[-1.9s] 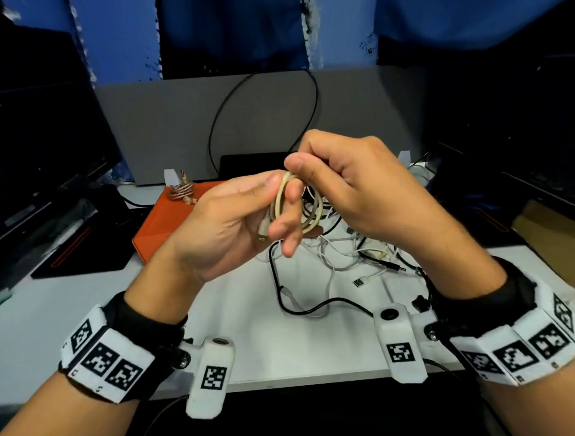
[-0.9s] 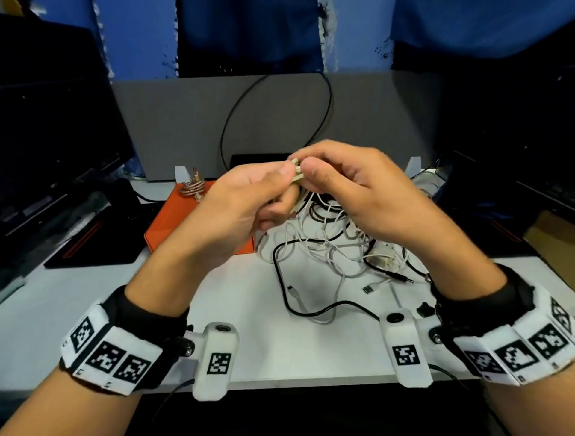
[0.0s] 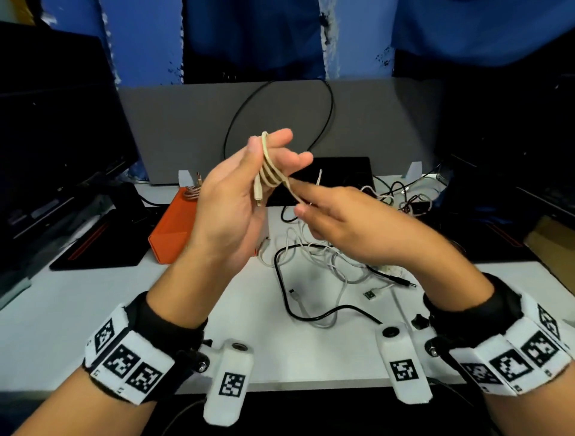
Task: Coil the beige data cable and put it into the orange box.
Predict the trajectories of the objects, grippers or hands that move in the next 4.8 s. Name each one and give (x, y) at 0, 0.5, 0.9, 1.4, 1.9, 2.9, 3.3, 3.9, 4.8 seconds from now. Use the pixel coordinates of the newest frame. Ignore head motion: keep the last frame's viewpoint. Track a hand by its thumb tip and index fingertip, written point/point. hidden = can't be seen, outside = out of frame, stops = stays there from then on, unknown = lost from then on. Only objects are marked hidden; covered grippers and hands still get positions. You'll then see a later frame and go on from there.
beige data cable: (269, 168) (306, 187) (293, 188) (294, 199) (265, 167) (296, 191) (270, 158) (301, 196) (299, 160)
left hand: (255, 141)/(298, 154) (300, 166)/(287, 216) (282, 165)/(293, 198) (284, 173)/(302, 212) (261, 144)/(283, 156) (292, 168)/(312, 195) (250, 132)/(273, 142) (300, 178)/(302, 216) (280, 150)/(298, 175)
right hand: (297, 207)/(273, 188) (299, 185)/(309, 174) (310, 165)/(291, 175) (304, 164)/(313, 200) (270, 226)/(290, 250) (312, 152)/(311, 188) (307, 173)/(297, 180) (301, 184)/(321, 184) (322, 143)/(315, 178)

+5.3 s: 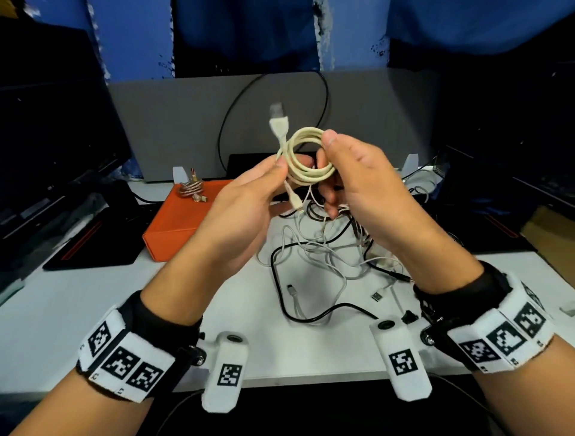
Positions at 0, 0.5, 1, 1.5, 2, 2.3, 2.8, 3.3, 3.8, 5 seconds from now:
beige data cable: (305, 156) (301, 191) (293, 175) (301, 181) (302, 182) (302, 185) (278, 199) (303, 173) stops
left hand: (282, 164)/(308, 167) (287, 177)/(291, 190) (281, 169)/(281, 182) (299, 197)/(298, 186) (276, 168)/(279, 174) (291, 189)/(280, 189) (283, 193)/(298, 180) (294, 169)/(298, 175) (292, 176)/(285, 190) (282, 170)/(285, 191)
right hand: (324, 137)/(319, 174) (304, 165)/(305, 192) (298, 173)/(307, 192) (311, 164)/(318, 186) (315, 171)/(322, 187) (322, 178)/(328, 198) (285, 188)/(298, 212) (309, 159)/(320, 185) (308, 176)/(313, 187) (324, 141)/(313, 157)

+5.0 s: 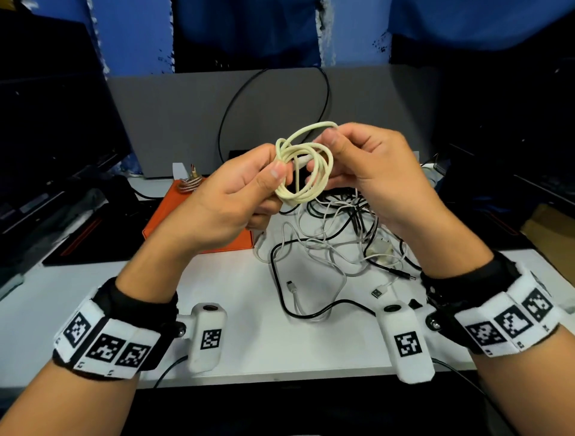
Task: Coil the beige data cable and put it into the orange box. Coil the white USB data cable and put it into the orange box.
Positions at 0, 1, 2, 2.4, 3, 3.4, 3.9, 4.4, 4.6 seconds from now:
beige data cable: (304, 168) (314, 152) (310, 151) (294, 162) (257, 138) (227, 175) (230, 182) (221, 175) (221, 175)
tangle of black and white cables: (368, 227) (368, 227) (368, 227) (368, 227) (368, 227) (368, 227) (390, 195) (374, 208) (374, 217)
left hand: (283, 165)/(285, 186) (282, 156)/(275, 167) (303, 170)/(293, 122) (283, 174)/(285, 165) (230, 141)/(232, 148) (221, 175)/(215, 179) (222, 175)/(219, 178) (210, 168)/(210, 169) (210, 144)/(219, 146)
right hand: (325, 136)/(314, 153) (288, 187)/(283, 176) (314, 158)/(319, 189) (300, 169)/(300, 192) (294, 163)/(277, 183) (292, 230)/(304, 244) (298, 227)/(308, 241) (319, 225)/(326, 228) (344, 219)/(347, 212)

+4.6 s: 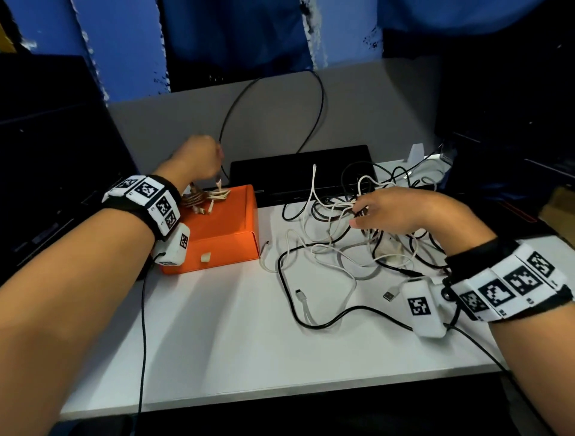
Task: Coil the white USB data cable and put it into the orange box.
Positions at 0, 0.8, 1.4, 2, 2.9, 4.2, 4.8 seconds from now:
white USB data cable: (341, 271) (342, 259) (337, 269) (334, 234) (297, 196) (279, 173) (236, 185)
tangle of black and white cables: (376, 220) (391, 223) (378, 217) (379, 216) (390, 222) (358, 239) (358, 239)
left hand: (209, 159)/(218, 160) (302, 164)/(316, 163) (334, 254)/(322, 251) (317, 190)/(329, 191) (272, 190)/(281, 202) (264, 188)/(279, 202) (250, 161)/(272, 156)
right hand: (347, 222)/(351, 214) (371, 201)/(390, 216) (345, 237)/(352, 238) (357, 235)/(361, 239) (360, 204)/(358, 173) (343, 129)/(336, 138) (292, 199)/(287, 210)

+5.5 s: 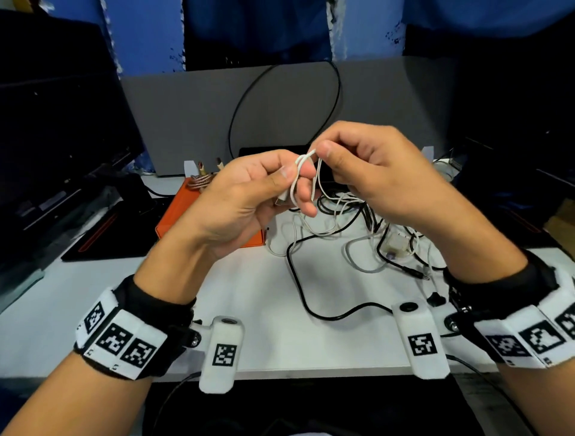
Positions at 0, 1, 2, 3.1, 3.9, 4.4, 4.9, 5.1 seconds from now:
white USB data cable: (304, 176) (308, 154) (310, 163) (304, 176) (302, 148) (289, 145) (307, 156) (304, 159)
left hand: (292, 171)/(311, 180) (293, 154)/(322, 157) (302, 169)/(330, 167) (305, 178)/(327, 181) (300, 157)/(314, 165) (285, 147)/(301, 155) (290, 161)/(304, 161) (290, 161)/(304, 161)
right hand: (318, 146)/(310, 165) (329, 134)/(313, 142) (327, 145)/(317, 161) (324, 145)/(320, 174) (306, 187)/(319, 208) (317, 129)/(314, 144) (324, 144)/(324, 163) (319, 149)/(309, 176)

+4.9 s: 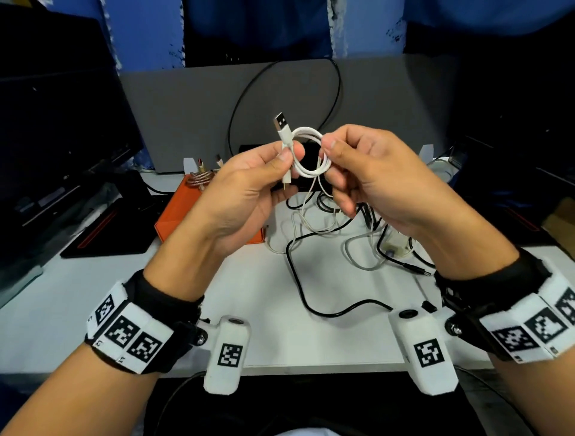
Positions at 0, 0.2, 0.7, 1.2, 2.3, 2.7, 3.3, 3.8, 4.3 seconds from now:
white USB data cable: (307, 152) (304, 155) (312, 185) (307, 178) (307, 170) (304, 176) (307, 175) (301, 177) (297, 181)
left hand: (290, 157)/(303, 157) (290, 157)/(304, 157) (277, 154)/(294, 156) (294, 176)/(301, 180) (294, 183)/(298, 182) (285, 168)/(286, 170) (303, 161)/(290, 164) (302, 170)/(279, 171) (302, 179)/(309, 182)
right hand: (324, 141)/(324, 160) (319, 145)/(309, 172) (319, 168)/(328, 195) (316, 169)/(316, 184) (320, 168)/(322, 184) (320, 169)/(331, 190) (321, 169)/(330, 191) (316, 174)/(326, 193) (311, 178)/(319, 195)

